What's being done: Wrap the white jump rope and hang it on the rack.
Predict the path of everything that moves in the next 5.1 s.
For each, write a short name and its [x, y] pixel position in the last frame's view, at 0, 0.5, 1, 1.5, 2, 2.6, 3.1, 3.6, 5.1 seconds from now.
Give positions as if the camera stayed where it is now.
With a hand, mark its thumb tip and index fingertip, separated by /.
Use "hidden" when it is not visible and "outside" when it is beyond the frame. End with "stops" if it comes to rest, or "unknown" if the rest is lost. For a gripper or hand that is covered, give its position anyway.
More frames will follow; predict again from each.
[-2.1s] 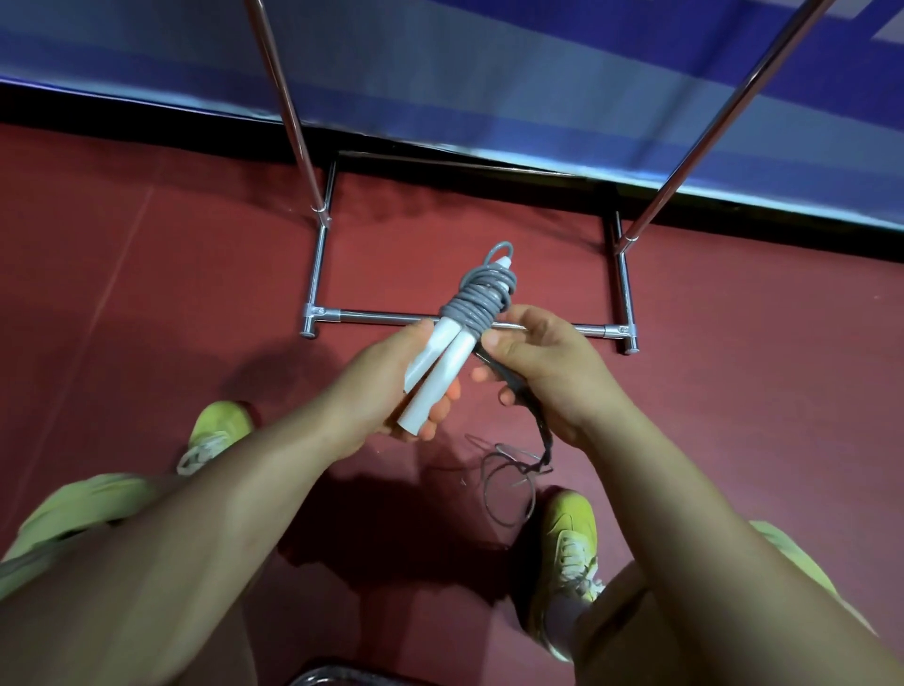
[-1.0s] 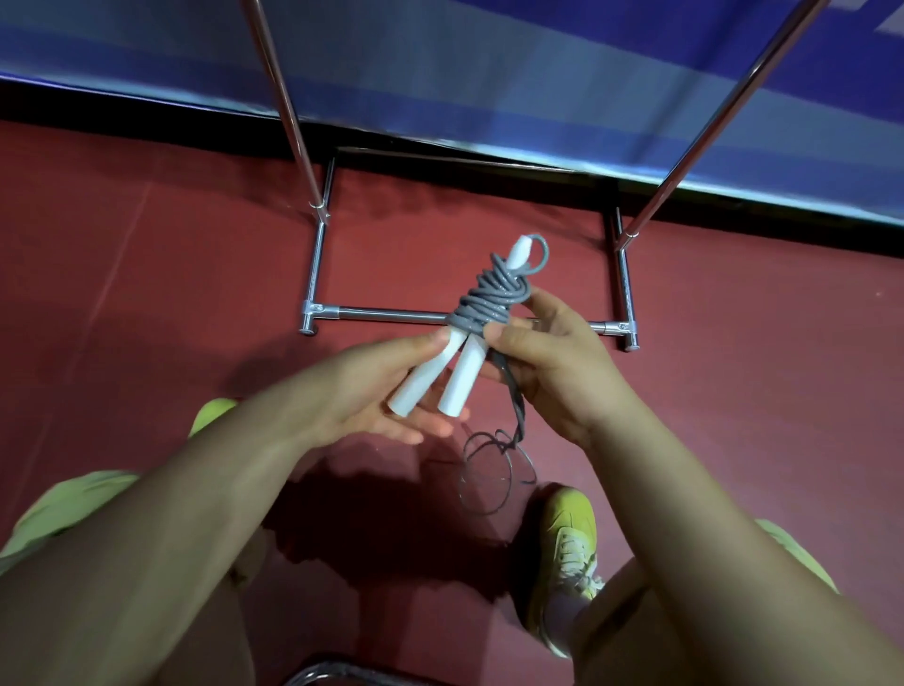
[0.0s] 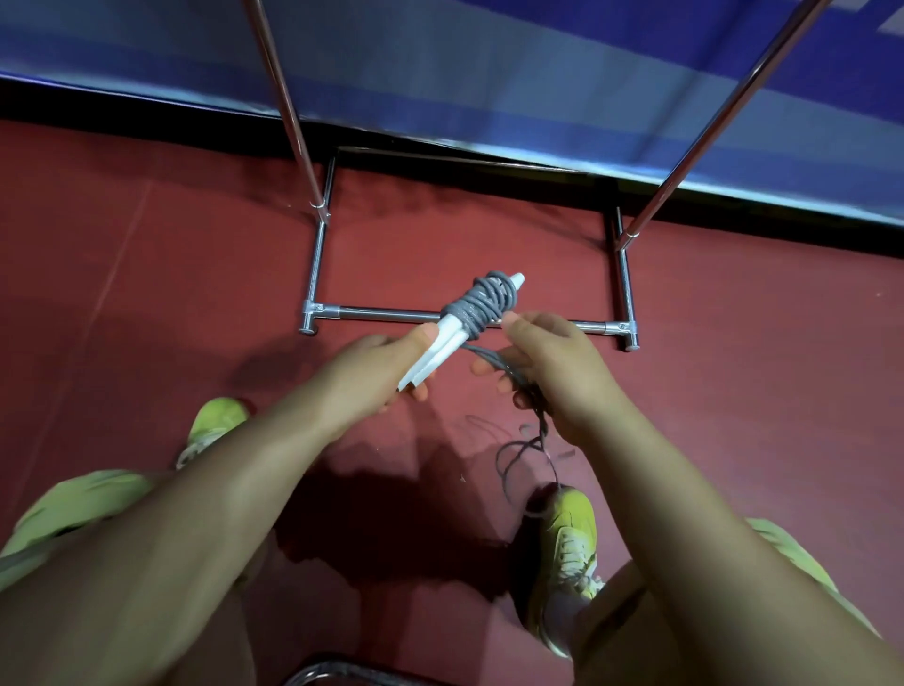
gray jump rope with white handles: [466, 320] [476, 321] [478, 301] [470, 316] [479, 323] [466, 306] [452, 319] [453, 313] [467, 315]
left hand: [441, 316]/[435, 379] [466, 369]/[427, 357] [435, 312]/[491, 386] [435, 312]/[463, 382] [481, 376]/[455, 374] [436, 303]/[464, 382] [421, 310]/[453, 385] [424, 309]/[441, 338] [428, 297]/[465, 365]
right hand: [499, 313]/[494, 324] [475, 327]/[486, 311] [494, 318]/[486, 289] [481, 327]/[488, 325] [461, 334]/[476, 311] [473, 319]/[462, 301] [473, 329]/[479, 332] [484, 307]/[477, 308] [486, 306]/[480, 338]

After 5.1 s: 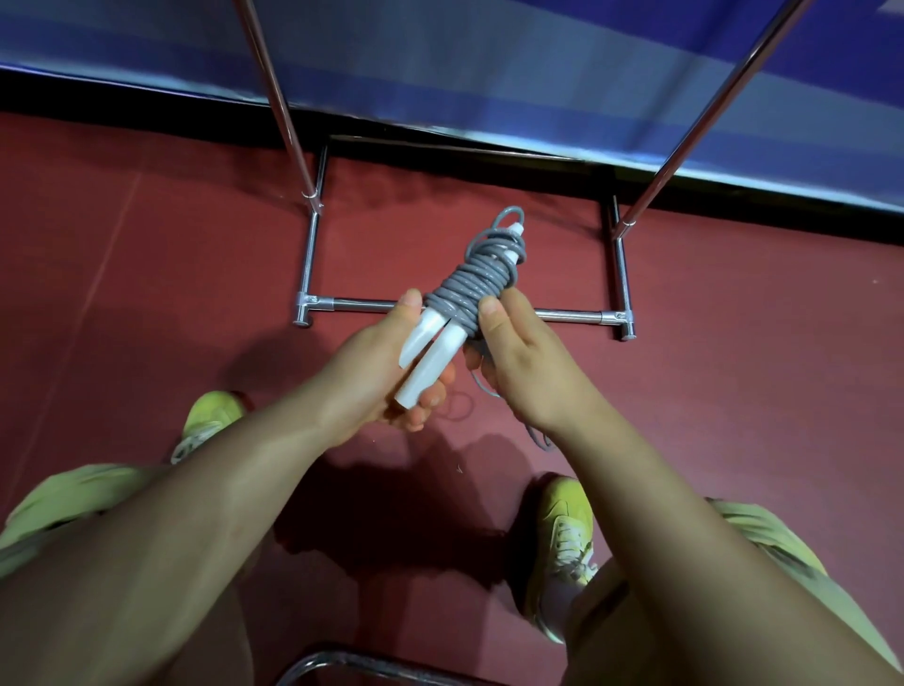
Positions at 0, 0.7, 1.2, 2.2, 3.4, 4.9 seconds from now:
gray jump rope with white handles: [459, 304] [451, 309] [458, 316] [456, 312] [454, 316] [461, 337]
left hand: [419, 286]/[458, 355] [416, 304]/[431, 365] [444, 348]/[412, 343] [438, 299]/[463, 375] [423, 293]/[470, 394] [458, 373]/[428, 372]
right hand: [479, 294]/[472, 327] [502, 286]/[502, 312] [454, 318]/[477, 311] [464, 305]/[456, 328] [462, 310]/[453, 307] [461, 320]/[488, 361]

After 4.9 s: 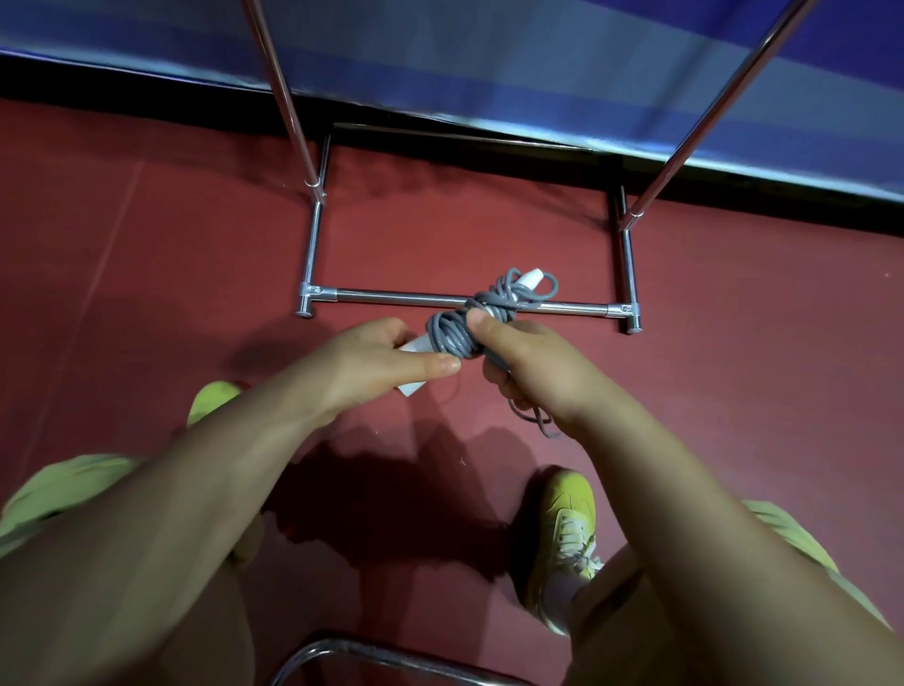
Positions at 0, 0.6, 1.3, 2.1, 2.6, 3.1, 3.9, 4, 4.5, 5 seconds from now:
gray jump rope with white handles: [466, 328] [461, 323] [457, 350] [453, 339] [457, 330] [454, 334] [459, 343] [456, 352] [445, 361] [444, 347]
left hand: [463, 364]/[432, 364] [440, 301]/[472, 395] [435, 323]/[450, 402] [464, 355]/[447, 370] [458, 348]/[470, 381] [478, 364]/[454, 399] [445, 335]/[458, 321] [461, 367]/[456, 355] [455, 398]/[454, 367] [469, 387]/[451, 338]
right hand: [465, 310]/[493, 352] [484, 308]/[462, 351] [470, 330]/[473, 383] [466, 308]/[457, 384] [467, 295]/[460, 351] [482, 297]/[488, 364] [468, 300]/[466, 361] [457, 317]/[466, 360] [464, 337]/[443, 346] [468, 320]/[458, 351]

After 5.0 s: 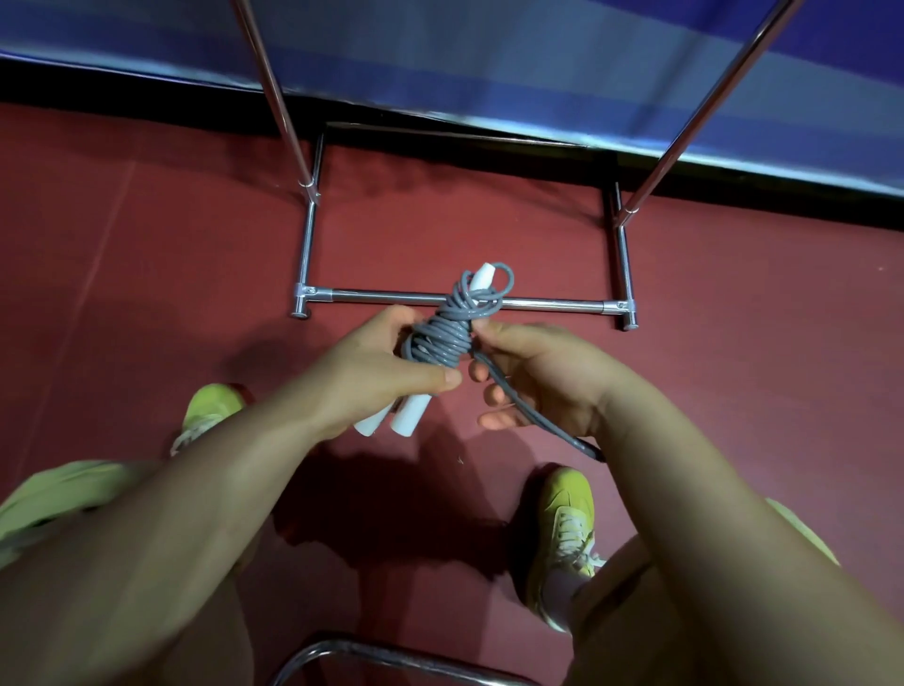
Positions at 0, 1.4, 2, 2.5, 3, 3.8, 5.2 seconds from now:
gray jump rope with white handles: [438, 347] [459, 373] [464, 380] [391, 340] [364, 327] [407, 373] [422, 400]
left hand: [463, 386]/[446, 337] [451, 369]/[470, 355] [467, 373]/[460, 346] [390, 303]/[412, 305] [358, 286]/[398, 291] [445, 369]/[453, 337] [448, 378]/[448, 353]
right hand: [462, 319]/[452, 350] [471, 318]/[494, 361] [467, 314]/[475, 365] [440, 329]/[442, 347] [455, 336]/[472, 351] [466, 325]/[449, 313] [472, 325]/[478, 339]

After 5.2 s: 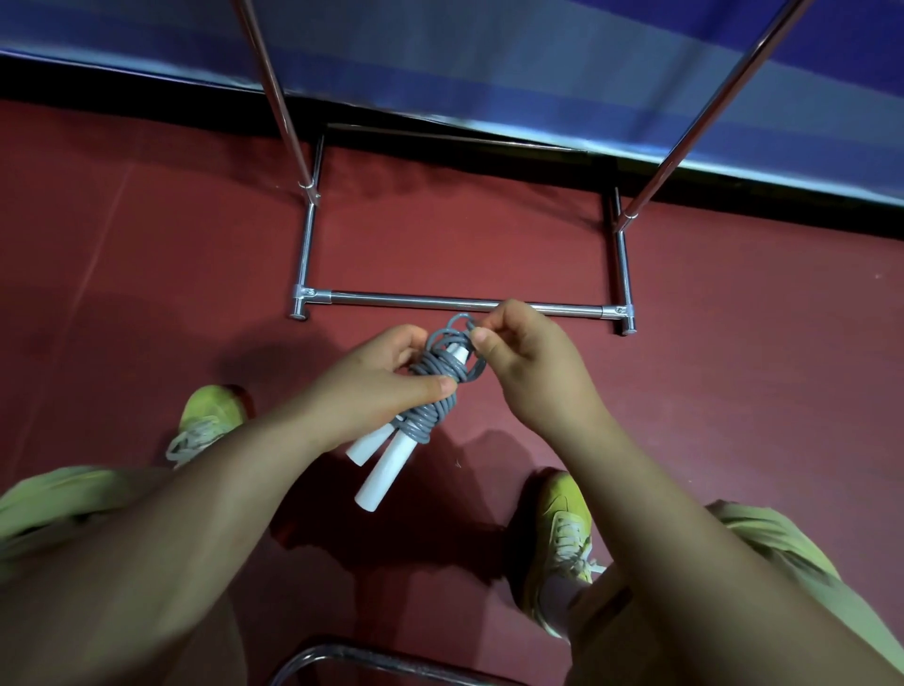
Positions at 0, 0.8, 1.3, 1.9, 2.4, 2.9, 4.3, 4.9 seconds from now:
gray jump rope with white handles: [422, 406] [410, 414] [419, 432] [412, 411] [403, 409] [405, 421] [459, 406] [543, 396]
left hand: [449, 384]/[449, 359] [442, 400]/[463, 367] [452, 425]/[467, 368] [447, 406]/[457, 349] [452, 362]/[442, 341] [455, 393]/[456, 355] [463, 394]/[474, 421] [558, 358]/[570, 414]
right hand: [473, 331]/[480, 345] [464, 346]/[468, 357] [461, 373]/[470, 383] [455, 338]/[463, 339] [443, 339]/[444, 318] [459, 325]/[462, 351] [512, 285]/[521, 317] [623, 264]/[608, 278]

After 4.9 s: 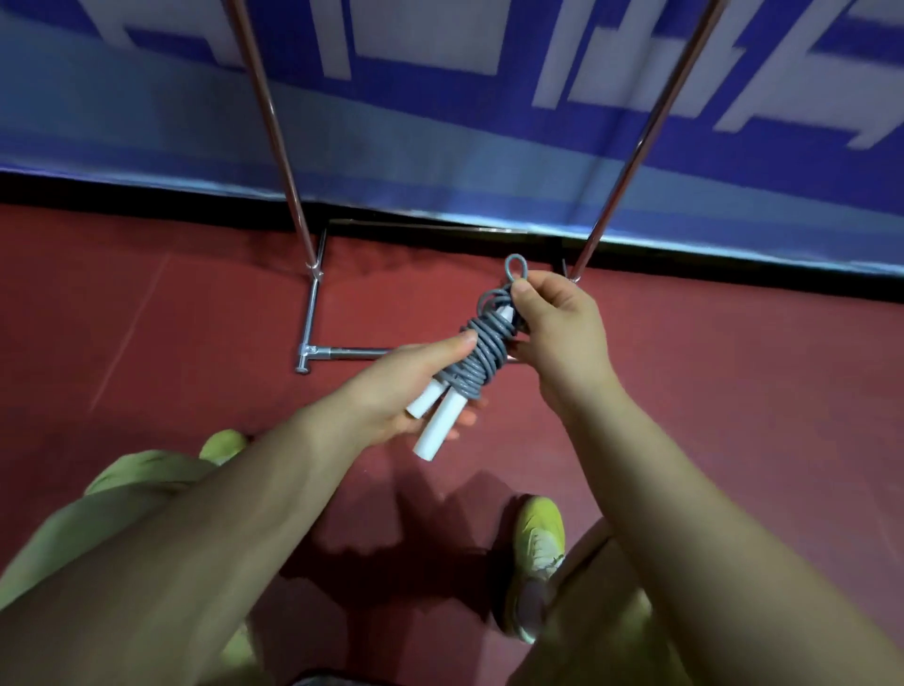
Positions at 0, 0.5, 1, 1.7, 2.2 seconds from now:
gray jump rope with white handles: [472, 362] outside outside outside outside
left hand: [477, 336]/[490, 373] outside outside outside outside
right hand: [512, 283]/[499, 289] outside outside outside outside

